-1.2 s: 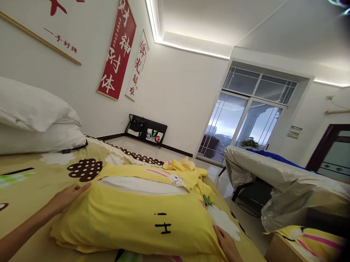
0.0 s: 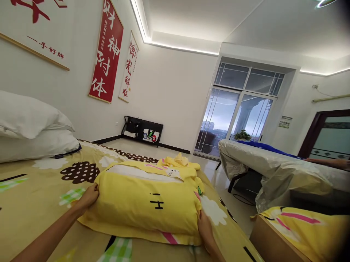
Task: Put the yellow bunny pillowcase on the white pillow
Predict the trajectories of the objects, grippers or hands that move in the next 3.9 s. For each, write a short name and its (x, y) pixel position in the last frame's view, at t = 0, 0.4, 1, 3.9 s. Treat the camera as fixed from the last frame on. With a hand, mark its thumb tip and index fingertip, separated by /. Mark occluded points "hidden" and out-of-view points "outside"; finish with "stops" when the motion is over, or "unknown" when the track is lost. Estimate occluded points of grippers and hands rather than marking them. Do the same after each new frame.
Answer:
white pillow in yellow bunny pillowcase: (142, 202) (136, 205) (145, 203) (153, 216)
right hand: (198, 208)/(195, 212) (201, 206)/(200, 214) (202, 201)/(200, 195) (218, 180)/(220, 178)

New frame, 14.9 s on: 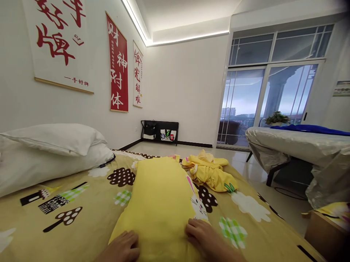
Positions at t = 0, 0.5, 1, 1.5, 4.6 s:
white pillow in yellow bunny pillowcase: (160, 205) (160, 204) (161, 206) (163, 206) (178, 210)
left hand: outside (140, 243)/(143, 240) (140, 243)/(142, 251) (150, 212)/(150, 220) (121, 201)/(124, 201)
right hand: (190, 235)/(190, 242) (193, 237)/(189, 235) (193, 235)/(191, 240) (197, 236)/(185, 222) (202, 203)/(199, 200)

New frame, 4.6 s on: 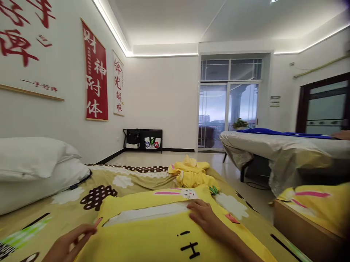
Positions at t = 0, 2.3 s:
left hand: (96, 233)/(100, 231) (124, 193)/(121, 200)
right hand: (190, 213)/(187, 210) (209, 195)/(206, 196)

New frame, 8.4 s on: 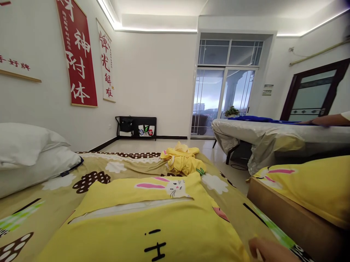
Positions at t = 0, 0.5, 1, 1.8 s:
white pillow in yellow bunny pillowcase: (145, 222) (146, 221) (148, 216) (147, 205)
right hand: (254, 257)/(252, 255) (178, 196)/(176, 189) (198, 187)/(199, 185) (189, 183)/(190, 181)

